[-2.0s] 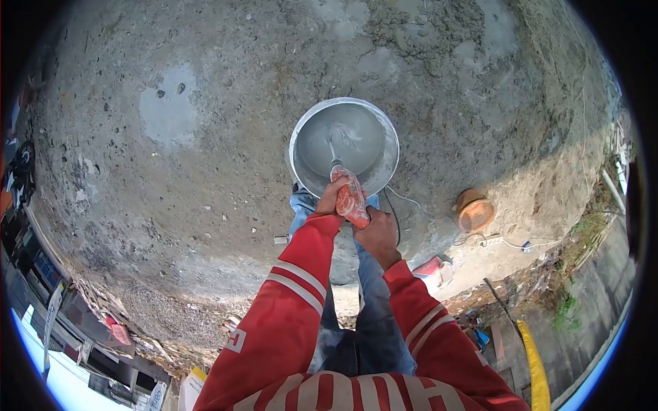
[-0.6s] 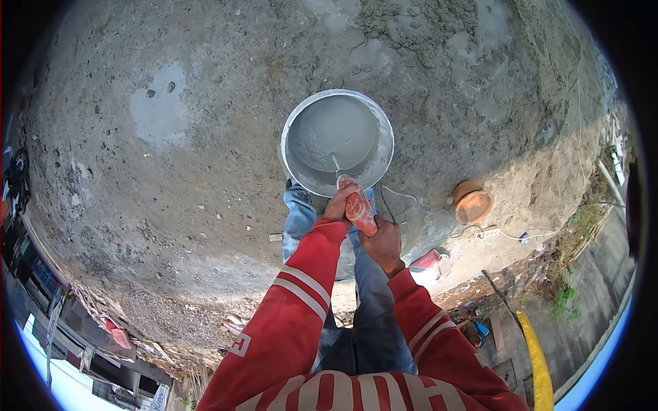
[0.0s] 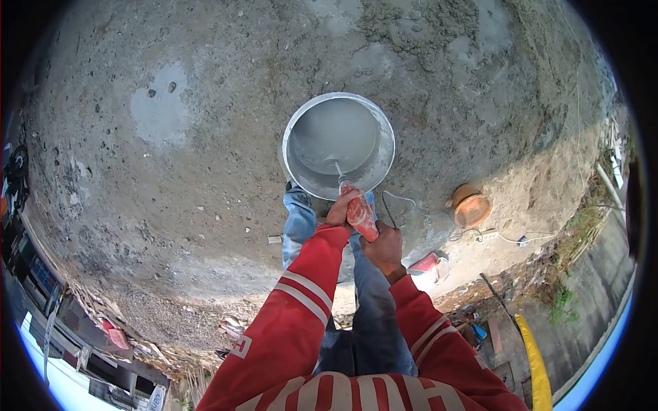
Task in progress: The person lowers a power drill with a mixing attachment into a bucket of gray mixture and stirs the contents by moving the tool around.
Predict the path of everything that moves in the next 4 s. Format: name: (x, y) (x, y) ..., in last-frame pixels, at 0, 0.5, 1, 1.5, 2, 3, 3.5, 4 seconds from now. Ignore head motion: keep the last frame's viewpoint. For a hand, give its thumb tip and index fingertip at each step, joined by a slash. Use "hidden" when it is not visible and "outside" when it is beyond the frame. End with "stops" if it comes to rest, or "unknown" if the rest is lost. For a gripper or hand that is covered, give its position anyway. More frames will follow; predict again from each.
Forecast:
red power drill with mixing attachment: (358, 211) (361, 209) (356, 210) (362, 214) (369, 210) stops
left hand: (357, 190)/(360, 189) (360, 188)/(363, 189) (354, 190)/(357, 189) (361, 196)/(365, 195) (366, 190)/(369, 190) (368, 194)/(371, 194) stops
right hand: (366, 235)/(373, 231) (370, 233)/(376, 230) (365, 233)/(373, 231) (370, 240)/(379, 235) (378, 235)/(386, 229) (378, 239)/(387, 233) stops

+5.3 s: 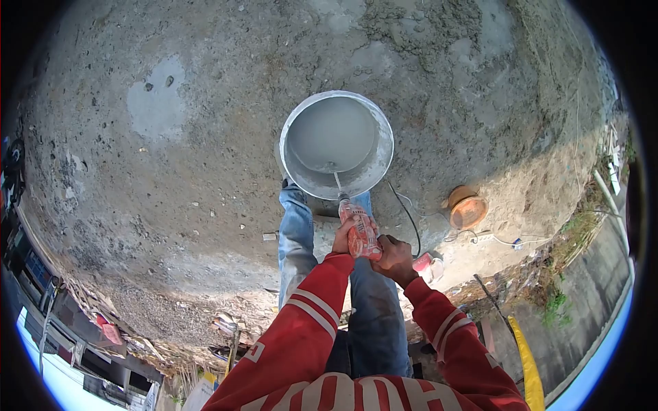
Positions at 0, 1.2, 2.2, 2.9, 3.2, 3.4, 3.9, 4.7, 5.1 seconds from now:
red power drill with mixing attachment: (357, 226) (370, 223) (364, 215) (356, 215) (352, 215) (347, 215) (342, 215) (331, 217) (330, 218)
left hand: (354, 217)/(363, 213) (367, 212)/(377, 210) (363, 204)/(373, 203) (352, 204)/(365, 201) (347, 204)/(361, 203) (341, 206)/(356, 204) (337, 203)/(351, 203) (323, 205)/(338, 204) (324, 205)/(337, 204)
right hand: (372, 253)/(380, 244) (382, 251)/(390, 243) (377, 241)/(385, 235) (368, 240)/(377, 234) (365, 241)/(373, 233) (360, 240)/(369, 235) (355, 240)/(363, 234) (346, 241)/(354, 234) (343, 241)/(351, 236)

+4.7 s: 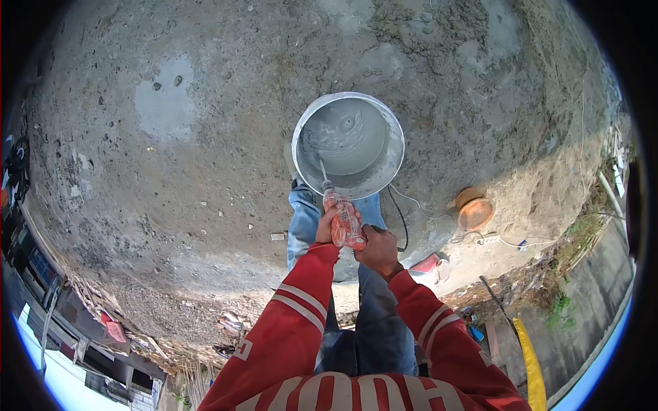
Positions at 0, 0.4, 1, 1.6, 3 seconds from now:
red power drill with mixing attachment: (342, 218) (341, 219) (371, 220) (375, 220) (376, 217)
left hand: (335, 205)/(350, 204) (336, 206)/(349, 205) (370, 206)/(380, 207) stops
right hand: (357, 241)/(365, 235) (355, 241)/(363, 236) (380, 245)/(389, 242) (383, 244)/(393, 241) (387, 242)/(395, 237)

